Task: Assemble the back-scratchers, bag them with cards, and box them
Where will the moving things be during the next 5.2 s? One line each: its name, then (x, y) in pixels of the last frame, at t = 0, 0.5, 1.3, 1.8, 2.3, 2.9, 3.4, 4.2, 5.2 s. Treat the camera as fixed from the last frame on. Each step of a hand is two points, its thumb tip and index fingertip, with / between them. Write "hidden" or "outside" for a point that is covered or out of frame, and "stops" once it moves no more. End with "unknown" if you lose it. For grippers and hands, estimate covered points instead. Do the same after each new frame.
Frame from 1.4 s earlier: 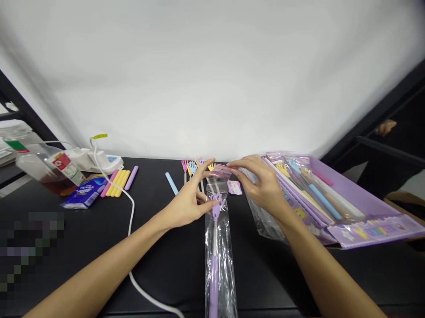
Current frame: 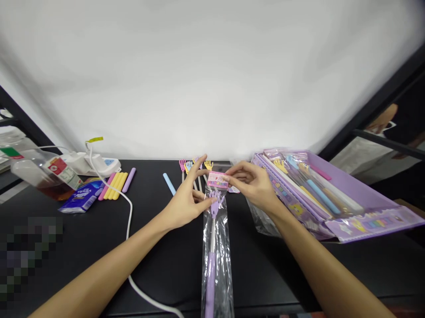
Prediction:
purple back-scratcher in clear bag: (213, 250) (214, 250) (218, 242) (230, 201) (300, 172) hidden hidden hidden hidden
small pink card: (218, 180) (216, 180) (205, 169) (196, 152) (275, 123) (269, 136) (263, 148) stops
light blue handle: (169, 184) (169, 184) (169, 184) (169, 184) (169, 184) (169, 184) (171, 186) (156, 177) (169, 178)
purple handle: (129, 180) (129, 180) (129, 180) (129, 180) (129, 180) (129, 180) (129, 180) (130, 175) (167, 175)
left hand: (219, 201)/(204, 155) (218, 199)/(203, 155) (211, 188)/(195, 151) (207, 163)/(201, 151) (267, 192)/(267, 187) (229, 167)/(231, 166) (173, 180)/(173, 176) (164, 174)/(150, 162) (172, 179)/(168, 166)
right hand: (223, 178)/(227, 175) (224, 179)/(233, 170) (216, 186)/(227, 182) (224, 193)/(226, 189) (295, 162)/(288, 155) (265, 144)/(260, 143) (209, 184)/(210, 182) (204, 188)/(204, 186) (204, 187)/(205, 185)

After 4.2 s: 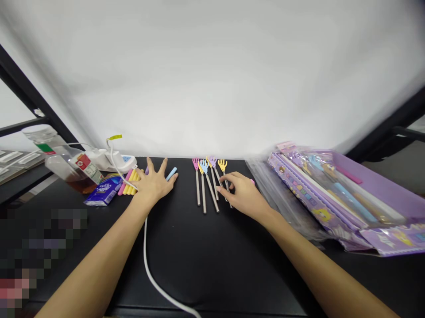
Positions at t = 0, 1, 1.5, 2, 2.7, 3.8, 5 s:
light blue handle: (171, 174) (185, 176) (195, 185) stops
purple handle: (147, 171) (183, 172) (193, 170) (192, 176) stops
pink handle: (125, 183) hidden hidden hidden (173, 189) stops
yellow handle: (129, 183) hidden hidden hidden (179, 184) (181, 175) (178, 163)
yellow handle: (133, 184) hidden hidden hidden (183, 183) stops
yellow handle: (137, 185) hidden hidden (183, 182) (188, 182) stops
telescopic rod with yellow claw: (226, 183) (227, 183) (229, 183) (233, 186) (231, 182) (231, 182) (235, 175)
left hand: (178, 171)/(165, 159) (187, 176)/(182, 164) (192, 174)/(189, 167) (181, 173)/(181, 172) (175, 180)/(178, 173) (181, 170)/(178, 175) (181, 160)/(180, 164)
right hand: (219, 187)/(219, 184) (220, 186)/(220, 183) (227, 186)/(226, 188) (235, 192)/(231, 179) (233, 188)/(231, 175) (233, 187)/(229, 173) (231, 178)/(229, 170)

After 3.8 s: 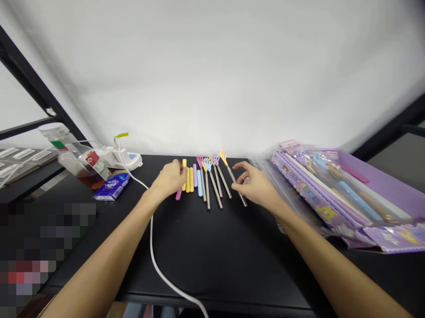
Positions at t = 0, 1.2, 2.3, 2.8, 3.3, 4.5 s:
yellow handle: (185, 172) (182, 160) (213, 173) (220, 181) (204, 170) hidden
telescopic rod with yellow claw: (234, 179) (238, 173) (270, 162) (268, 171) (240, 164) (239, 174)
left hand: (184, 167)/(182, 172) (185, 158)/(184, 161) (220, 176)/(219, 170) (227, 185)/(224, 183) (210, 171)/(206, 170) (221, 181)/(220, 179)
right hand: (235, 185)/(232, 171) (234, 176)/(232, 167) (276, 139)/(264, 161) (252, 156)/(253, 187) (257, 160)/(256, 163) (241, 170)/(244, 171)

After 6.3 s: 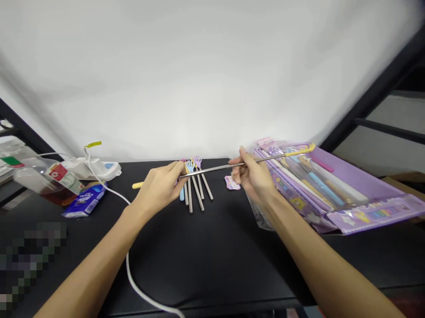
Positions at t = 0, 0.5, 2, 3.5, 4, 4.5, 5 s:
yellow handle: (146, 184) (121, 188) (100, 184) (190, 184) (173, 185) (155, 186) (136, 187)
telescopic rod with yellow claw: (246, 163) (230, 167) (212, 163) (221, 170) (234, 161) (239, 159) (235, 161)
left hand: (191, 176)/(189, 176) (195, 176)/(197, 169) (186, 172)/(182, 171) (199, 186)/(199, 179) (193, 177)/(187, 176) (186, 171)/(180, 175) (187, 173)/(182, 175)
right hand: (240, 148)/(231, 165) (249, 142)/(239, 163) (276, 134)/(276, 154) (226, 159)/(223, 168) (263, 140)/(264, 152) (291, 132)/(290, 150) (295, 131)/(293, 151)

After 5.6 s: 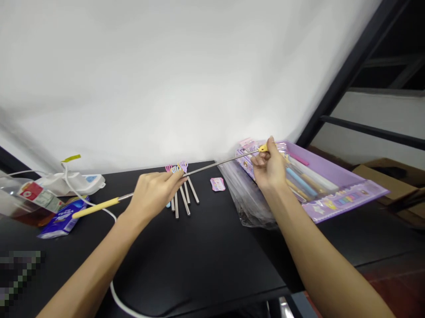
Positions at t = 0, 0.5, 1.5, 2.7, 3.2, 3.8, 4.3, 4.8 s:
yellow handle: (96, 208) (107, 207) (100, 194) (131, 198) (128, 199) (175, 183) (184, 184) (185, 187)
telescopic rod with yellow claw: (209, 167) (213, 167) (210, 162) (211, 168) (197, 175) (203, 171) (206, 167) (206, 166)
left hand: (181, 179)/(176, 178) (175, 184)/(175, 181) (172, 177)/(173, 170) (177, 183)/(175, 181) (179, 185)/(175, 184) (180, 186)/(178, 184) (185, 187)/(186, 185) (190, 188)/(192, 190)
right hand: (276, 131)/(271, 150) (279, 130)/(276, 148) (271, 130)/(259, 147) (213, 160)/(214, 165) (209, 165)/(212, 172) (204, 170)/(206, 171) (242, 177)/(239, 170) (243, 171)/(239, 167)

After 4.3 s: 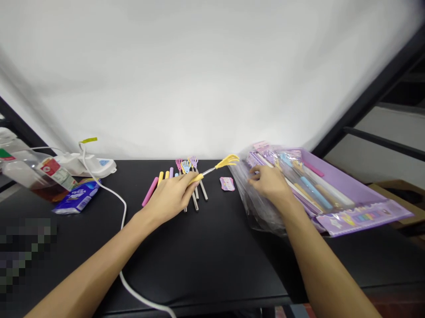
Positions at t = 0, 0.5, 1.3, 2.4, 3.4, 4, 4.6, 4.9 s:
yellow handle: (196, 179) (197, 182) (200, 194) (244, 193) (207, 185) (202, 180) (200, 186) (197, 184)
telescopic rod with yellow claw: (220, 165) (220, 164) (219, 159) (212, 188) (171, 167) (166, 163) stops
clear plastic bag: hidden hidden (212, 213) (181, 174) (177, 168) (179, 165) (179, 165) (181, 170)
left hand: (197, 182)/(197, 180) (202, 184)/(203, 186) (212, 184)/(215, 193) (178, 162)/(163, 150) (173, 160)/(160, 147) (171, 158)/(160, 147) (171, 158)/(158, 145) (186, 166)/(177, 154)
right hand: (252, 179)/(249, 173) (255, 174)/(251, 169) (209, 176)/(211, 180) (226, 190)/(225, 191) (223, 199)/(218, 190) (217, 189)/(217, 182) (216, 201)/(216, 193) (209, 197)/(214, 186)

